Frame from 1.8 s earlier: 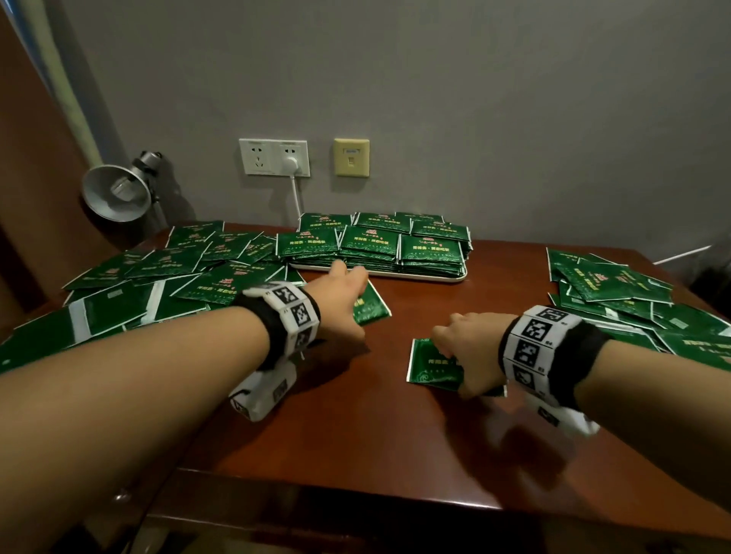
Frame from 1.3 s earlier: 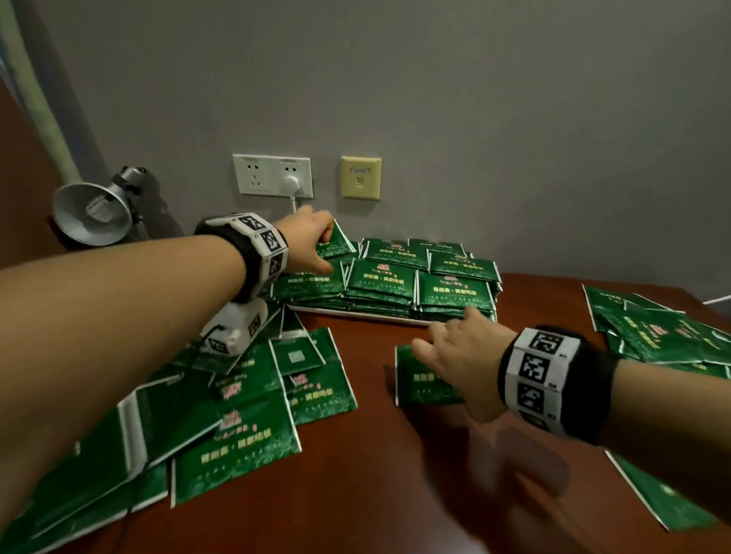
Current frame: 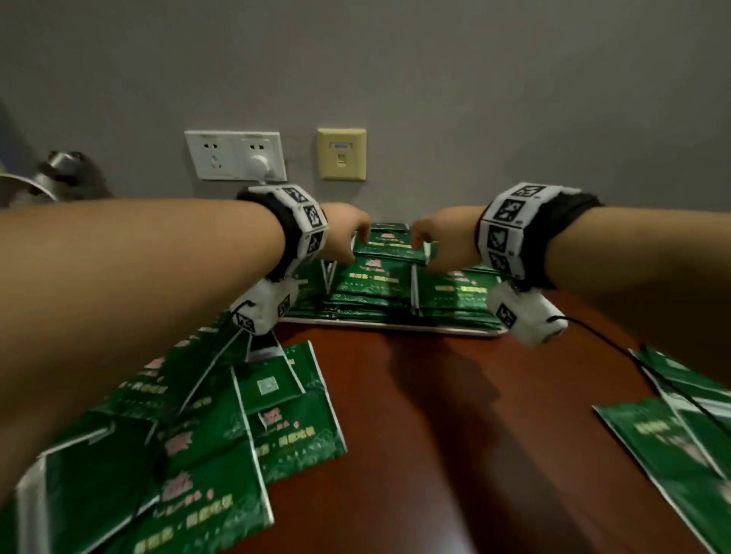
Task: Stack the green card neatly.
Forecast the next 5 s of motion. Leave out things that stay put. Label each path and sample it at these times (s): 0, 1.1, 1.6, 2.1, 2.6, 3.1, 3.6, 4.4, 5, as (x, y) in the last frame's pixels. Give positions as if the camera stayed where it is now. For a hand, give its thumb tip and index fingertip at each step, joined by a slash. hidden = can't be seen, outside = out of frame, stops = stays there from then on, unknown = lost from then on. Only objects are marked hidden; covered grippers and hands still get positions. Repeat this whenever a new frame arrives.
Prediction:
green packet: hidden outside outside outside outside (442, 475) (447, 517) (454, 495) (398, 388)
green packet: hidden (640, 516) (631, 552) (650, 518) (639, 503) (616, 552) (609, 552) (585, 522) (544, 447)
left hand: (354, 257)/(364, 239) outside/(533, 461) (551, 501)/(532, 503) outside/(572, 489) (520, 522)/(506, 487) (398, 457)/(389, 450) (430, 460)/(422, 462) (458, 552)/(423, 487) (386, 439)/(374, 386)
right hand: (426, 266)/(416, 244) outside/(584, 534) (667, 545)/(644, 541) (621, 553)/(676, 515) (717, 549)/(707, 513) (562, 527)/(577, 487) (492, 448)/(516, 479) outside/(602, 501) (551, 499)/(552, 431)

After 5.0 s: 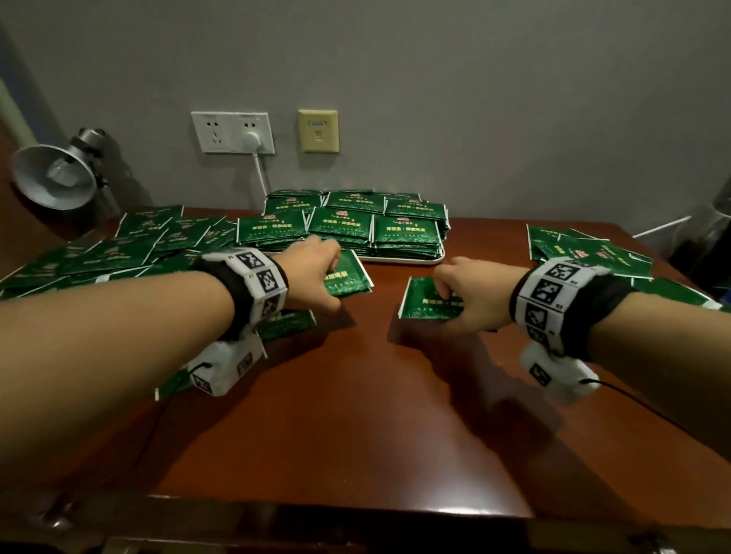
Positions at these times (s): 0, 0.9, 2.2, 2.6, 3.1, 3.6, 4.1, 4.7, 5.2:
green packet: (346, 274) (273, 198) hidden hidden hidden hidden hidden hidden hidden
green packet: (432, 299) (271, 215) hidden hidden hidden hidden hidden hidden hidden
green packet: hidden (224, 321) (224, 321) (260, 317) (304, 356) (265, 376) (255, 369) (269, 404) (289, 393)
green packet: (292, 318) (292, 318) (292, 318) (335, 325) (367, 353) (366, 356) (367, 321) (379, 361) (378, 360)
left hand: (338, 307)/(331, 273) (283, 185)/(284, 172) (272, 389)/(274, 342) (309, 386)/(315, 338) (323, 354)/(327, 325) (290, 389)/(270, 294) (257, 348)/(269, 340) (312, 374)/(291, 329) (275, 438)/(273, 387)
right hand: (438, 334)/(444, 298) (280, 234)/(285, 211) (341, 392)/(326, 364) (342, 390)/(336, 342) (379, 374)/(390, 349) (367, 383)/(391, 338) (359, 322)/(378, 283) (360, 387)/(397, 342) (392, 396)/(386, 350)

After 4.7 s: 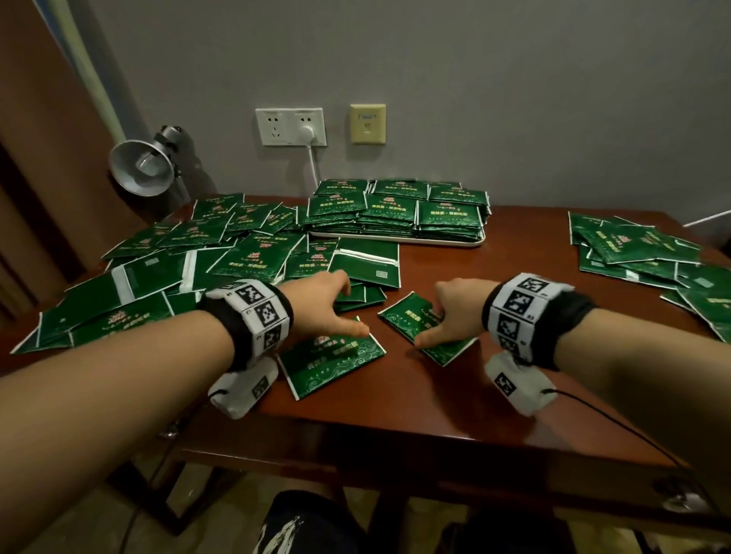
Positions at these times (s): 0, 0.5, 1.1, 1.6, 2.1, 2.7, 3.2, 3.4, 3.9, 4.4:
green packet: (331, 356) (349, 347) (348, 249) (356, 172) (354, 187) (339, 184) stops
green packet: (425, 327) (425, 326) (417, 259) (389, 204) (383, 195) (393, 200) stops
green packet: (368, 263) (368, 263) (368, 263) (368, 263) (368, 263) (355, 261) (391, 276) (407, 292) (416, 309) (404, 328)
green packet: (311, 260) (311, 260) (311, 260) (311, 260) (311, 260) (311, 260) (332, 255) (337, 261) (344, 313) (335, 282)
left hand: (371, 329)/(350, 294) (339, 380)/(336, 340) (340, 283)/(339, 247) (344, 191)/(351, 172) (344, 200)/(350, 182) (338, 215)/(338, 203) (322, 281)/(323, 270) (313, 278)/(318, 280) (347, 340)/(333, 266) (325, 302)/(338, 242)
right hand: (411, 344)/(442, 310) (438, 354)/(432, 316) (427, 287)/(425, 254) (399, 222)/(395, 201) (387, 216)/(387, 198) (360, 275)/(358, 243) (384, 266)/(403, 272) (405, 277)/(416, 276) (423, 335)/(410, 280) (388, 307)/(432, 271)

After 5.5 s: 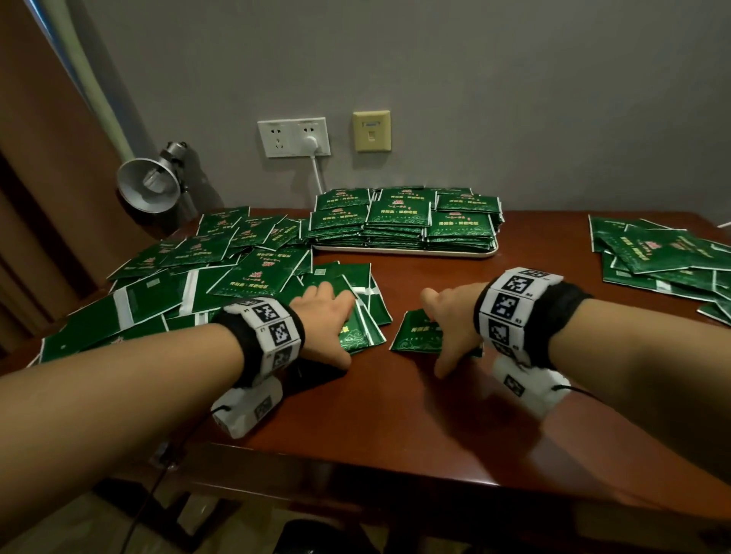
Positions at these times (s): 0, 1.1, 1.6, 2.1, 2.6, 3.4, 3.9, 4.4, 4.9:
green packet: (425, 334) (448, 166) (449, 182) hidden hidden hidden hidden hidden hidden
green packet: (356, 328) (415, 154) (412, 181) hidden hidden hidden hidden hidden hidden
green packet: (657, 249) (657, 249) (657, 249) (657, 249) (642, 248) (493, 328) (454, 347) (391, 313) (397, 336)
green packet: hidden hidden hidden hidden hidden hidden (508, 345) (469, 331) (478, 341)
green packet: hidden hidden hidden hidden hidden (561, 302) (517, 313) (474, 325) (474, 325)
left hand: (346, 363)/(343, 319) (407, 171)/(409, 152) (402, 180)/(404, 165) (475, 329)/(468, 285) (486, 335)/(474, 277) (465, 345)/(473, 308) (421, 348)/(447, 295) (358, 295)/(372, 292) (385, 360)/(374, 310)
right hand: (435, 373)/(435, 314) (458, 181)/(461, 164) (462, 200)/(461, 189) (519, 324)/(533, 295) (629, 278)/(665, 231) (518, 392)/(482, 328) (492, 377)/(495, 303) (482, 349)/(501, 326) (483, 351)/(507, 306)

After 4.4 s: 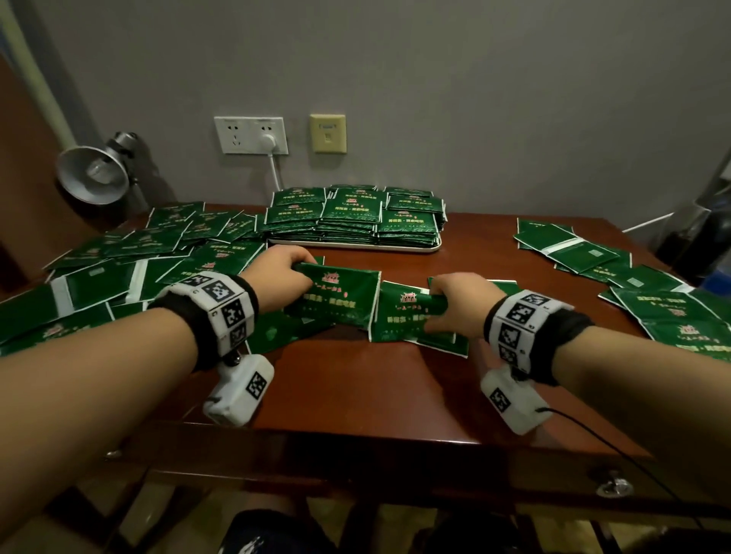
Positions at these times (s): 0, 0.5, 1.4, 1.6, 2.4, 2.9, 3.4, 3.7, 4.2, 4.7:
green packet: (337, 295) (343, 319) (335, 271) (334, 249) (361, 208) (351, 209) stops
green packet: (409, 313) (417, 322) (413, 271) (420, 245) (403, 218) (411, 216) stops
green packet: (445, 344) (445, 344) (445, 344) (445, 344) (445, 344) (445, 344) (421, 323) (423, 345) (402, 308) (383, 321)
green packet: (500, 289) (500, 289) (500, 289) (500, 289) (500, 289) (500, 289) (500, 289) (445, 300) (451, 302) (460, 288)
left hand: (307, 279)/(320, 276) (333, 340)/(325, 297) (333, 315)/(330, 246) (330, 283)/(327, 229) (356, 231)/(362, 188) (353, 238)/(358, 187) (387, 347)/(384, 295) (425, 386)/(411, 331) (389, 335)/(393, 327) (374, 281)/(379, 280)
right hand: (420, 328)/(436, 308) (420, 329)/(443, 291) (416, 299)/(434, 258) (421, 271)/(443, 231) (407, 240)/(411, 197) (410, 249)/(423, 197) (414, 344)/(430, 290) (448, 311)/(452, 286) (421, 330)/(451, 308) (451, 341)/(431, 304)

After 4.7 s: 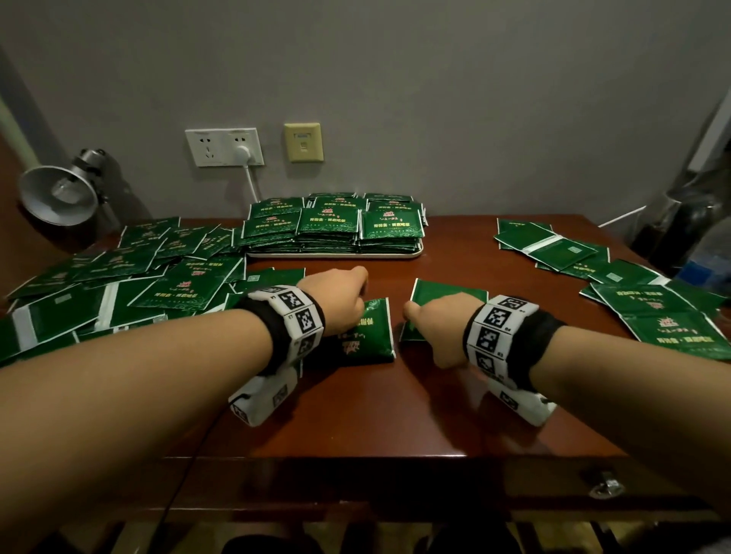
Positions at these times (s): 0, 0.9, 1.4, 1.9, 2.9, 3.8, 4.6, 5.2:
green packet: (365, 334) (375, 337) (365, 344) (354, 344) (342, 328) (350, 189) (338, 193) hidden
green packet: (440, 299) (434, 350) (416, 340) (420, 344) (400, 293) (383, 184) (394, 198) hidden
green packet: (662, 315) (662, 315) (662, 315) (662, 315) (662, 315) hidden hidden (675, 299)
left hand: (356, 292)/(360, 291) (377, 357)/(384, 345) (380, 344)/(365, 332) (364, 367)/(338, 323) (350, 375)/(338, 307) (342, 206)/(351, 184) (393, 287)/(397, 257) (505, 344)/(494, 294)
right hand: (437, 349)/(415, 312) (431, 338)/(429, 305) (416, 345)/(446, 325) (425, 364)/(428, 327) (410, 322)/(418, 286) (395, 205)/(398, 187) (418, 281)/(434, 256) (591, 337)/(648, 303)

